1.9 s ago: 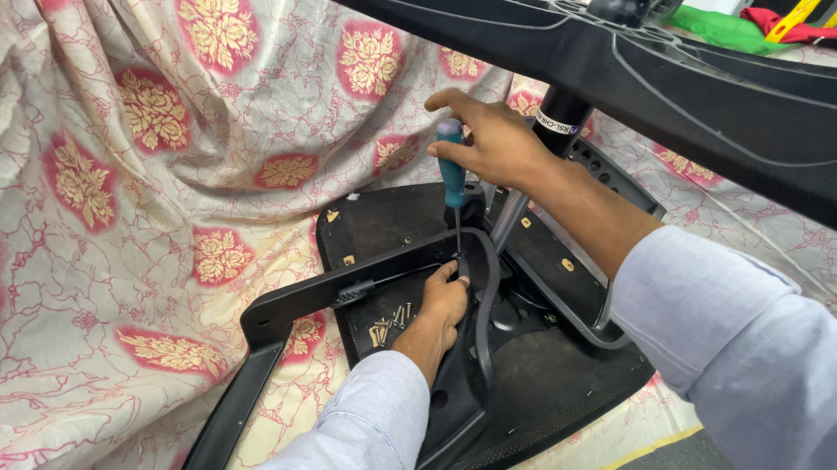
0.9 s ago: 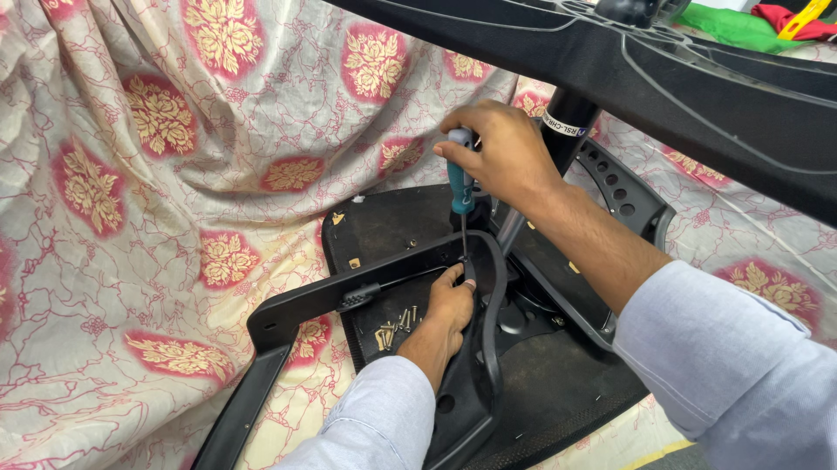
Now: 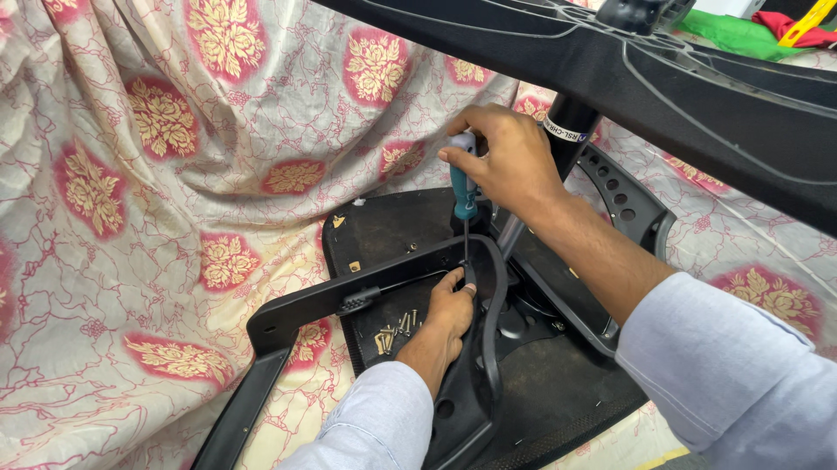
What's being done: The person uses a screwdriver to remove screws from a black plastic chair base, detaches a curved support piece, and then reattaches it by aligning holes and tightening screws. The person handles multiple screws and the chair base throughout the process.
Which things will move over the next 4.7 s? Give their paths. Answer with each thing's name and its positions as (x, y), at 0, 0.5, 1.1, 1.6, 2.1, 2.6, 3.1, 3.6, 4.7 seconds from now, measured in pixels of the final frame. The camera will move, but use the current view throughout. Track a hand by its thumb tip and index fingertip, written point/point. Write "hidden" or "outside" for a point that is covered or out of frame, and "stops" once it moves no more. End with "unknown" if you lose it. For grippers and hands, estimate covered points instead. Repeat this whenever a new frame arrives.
right hand: (449, 156)/(454, 139) (455, 147)/(471, 132) (457, 157)/(458, 142) (453, 158)/(454, 140) (453, 166)/(452, 150) (448, 174)/(448, 144) (457, 154)/(453, 132) (466, 161)/(458, 140) (442, 176)/(482, 156)

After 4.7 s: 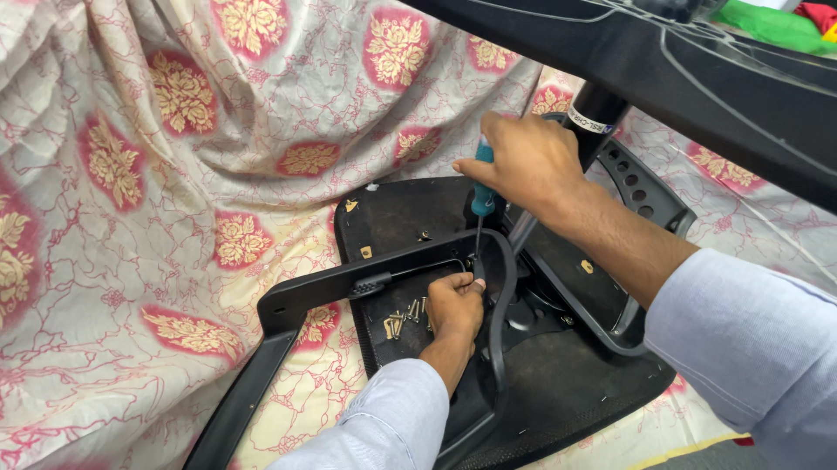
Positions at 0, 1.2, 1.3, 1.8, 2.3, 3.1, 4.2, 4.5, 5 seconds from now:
teal-handled screwdriver: (483, 201) (490, 268) (486, 268) (481, 275) (477, 277) (470, 282) (452, 292) stops
small metal screw: hidden hidden hidden (410, 333) hidden hidden (259, 339) (274, 339) (283, 337)
left hand: (482, 282)/(471, 276) (402, 335)/(409, 310) (393, 338)/(397, 310) (405, 341)/(399, 321) (394, 320)/(403, 304) (401, 324)/(396, 323) (258, 348)/(256, 339) (271, 346)/(265, 333) (279, 347)/(274, 333)
right hand: (461, 169)/(502, 151) (519, 298)/(536, 289) (515, 297)/(536, 284) (496, 301)/(521, 288) (494, 297)/(520, 286) (486, 302)/(510, 287) (466, 307)/(493, 290) stops

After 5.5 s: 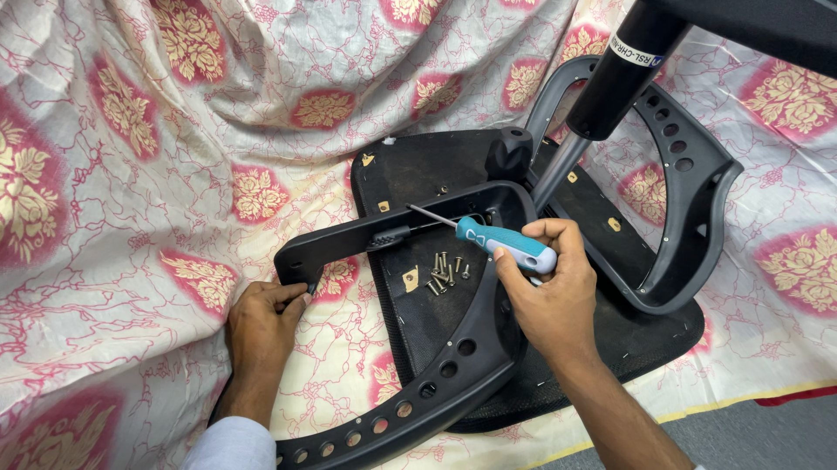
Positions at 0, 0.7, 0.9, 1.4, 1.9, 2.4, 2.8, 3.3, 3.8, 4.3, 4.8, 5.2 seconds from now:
teal-handled screwdriver: (483, 235) (484, 235) (483, 235) (484, 234) (484, 233) (484, 232) (484, 231) (484, 233) (483, 234) (485, 232) (404, 202) (325, 214)
left hand: (306, 300)/(301, 284) (307, 301)/(302, 288) (307, 303)/(302, 288) (307, 299)/(300, 289) (309, 298)/(297, 289) (306, 301)/(303, 287) (311, 311)/(302, 290) (310, 309)/(306, 293) (315, 300)/(298, 290) (317, 294)/(332, 301) (299, 299)/(306, 301) (297, 300)/(306, 298)
right hand: (500, 248)/(524, 233) (502, 249)/(526, 234) (503, 247)/(524, 234) (504, 248)/(526, 232) (503, 247)/(524, 235) (503, 246)/(525, 231) (503, 244)/(526, 230) (501, 247)/(524, 233) (500, 249)/(522, 234) (501, 248)/(525, 230) (418, 190)/(452, 129) (329, 198)/(342, 137)

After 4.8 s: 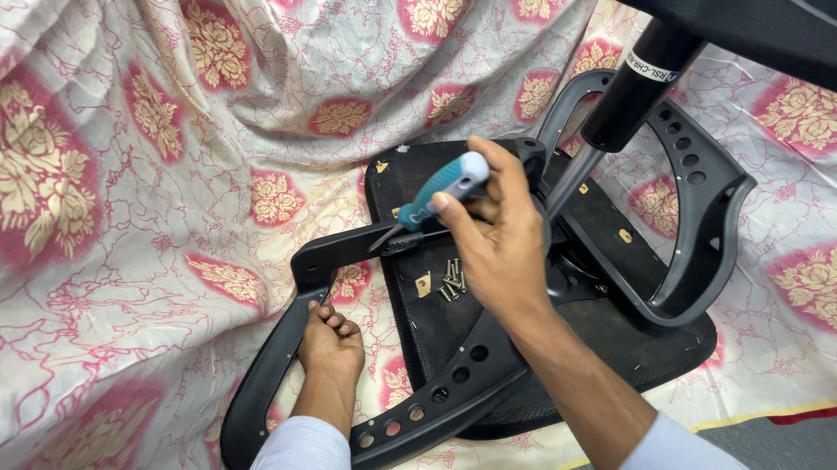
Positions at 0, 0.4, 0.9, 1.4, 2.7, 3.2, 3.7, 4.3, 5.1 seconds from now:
teal-handled screwdriver: (422, 208) (343, 218) (352, 220) (351, 221) (307, 231) (314, 228) (303, 227) (282, 228) (295, 228)
right hand: (437, 197)/(472, 138) (348, 202)/(362, 144) (365, 199)/(377, 155) (366, 201)/(376, 159) (292, 205)/(282, 166) (305, 196)/(293, 157) (289, 210)/(277, 160) (254, 195)/(231, 146) (257, 176)/(252, 139)

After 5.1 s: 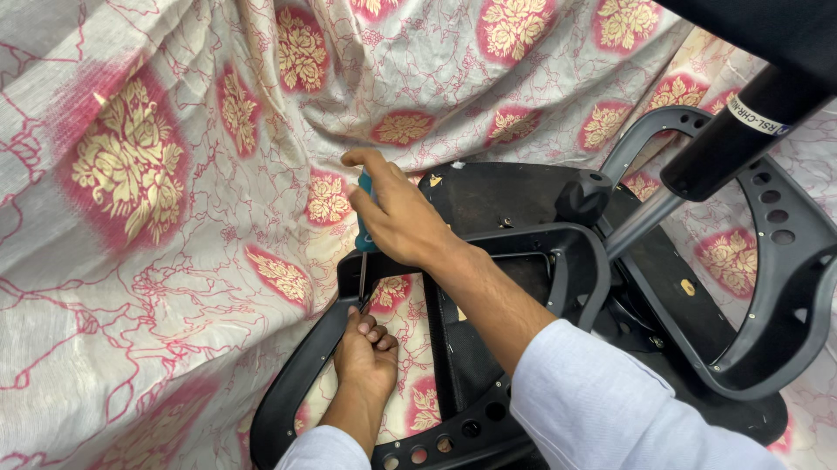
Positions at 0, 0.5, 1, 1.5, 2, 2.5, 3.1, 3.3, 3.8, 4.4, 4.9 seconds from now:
teal-handled screwdriver: (365, 235) (375, 229) (374, 228) (361, 229) (361, 232) (351, 233) (354, 232) (348, 232) (355, 233) stops
right hand: (338, 180)/(338, 144) (373, 176)/(364, 135) (369, 170)/(363, 143) (357, 185)/(354, 163) (345, 189)/(352, 171) (330, 195)/(331, 167) (335, 192)/(340, 173) (333, 179)/(311, 147) (337, 173)/(317, 156) (351, 179)/(337, 152) (347, 183)/(329, 151)

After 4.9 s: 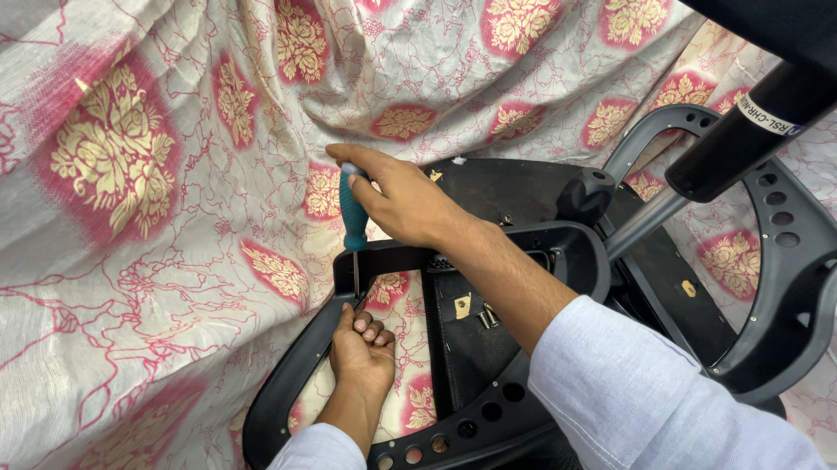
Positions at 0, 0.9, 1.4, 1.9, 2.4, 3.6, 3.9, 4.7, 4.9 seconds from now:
teal-handled screwdriver: (354, 227) (358, 229) (376, 233) (348, 232) (357, 235) (335, 247) (342, 237) (336, 234) (346, 263)
right hand: (342, 177)/(323, 143) (339, 200)/(356, 177) (353, 192)/(381, 179) (318, 207)/(329, 183) (333, 207)/(345, 194) (314, 218)/(330, 192) (312, 209)/(312, 199) (321, 159)/(320, 196) (330, 138)/(327, 189)

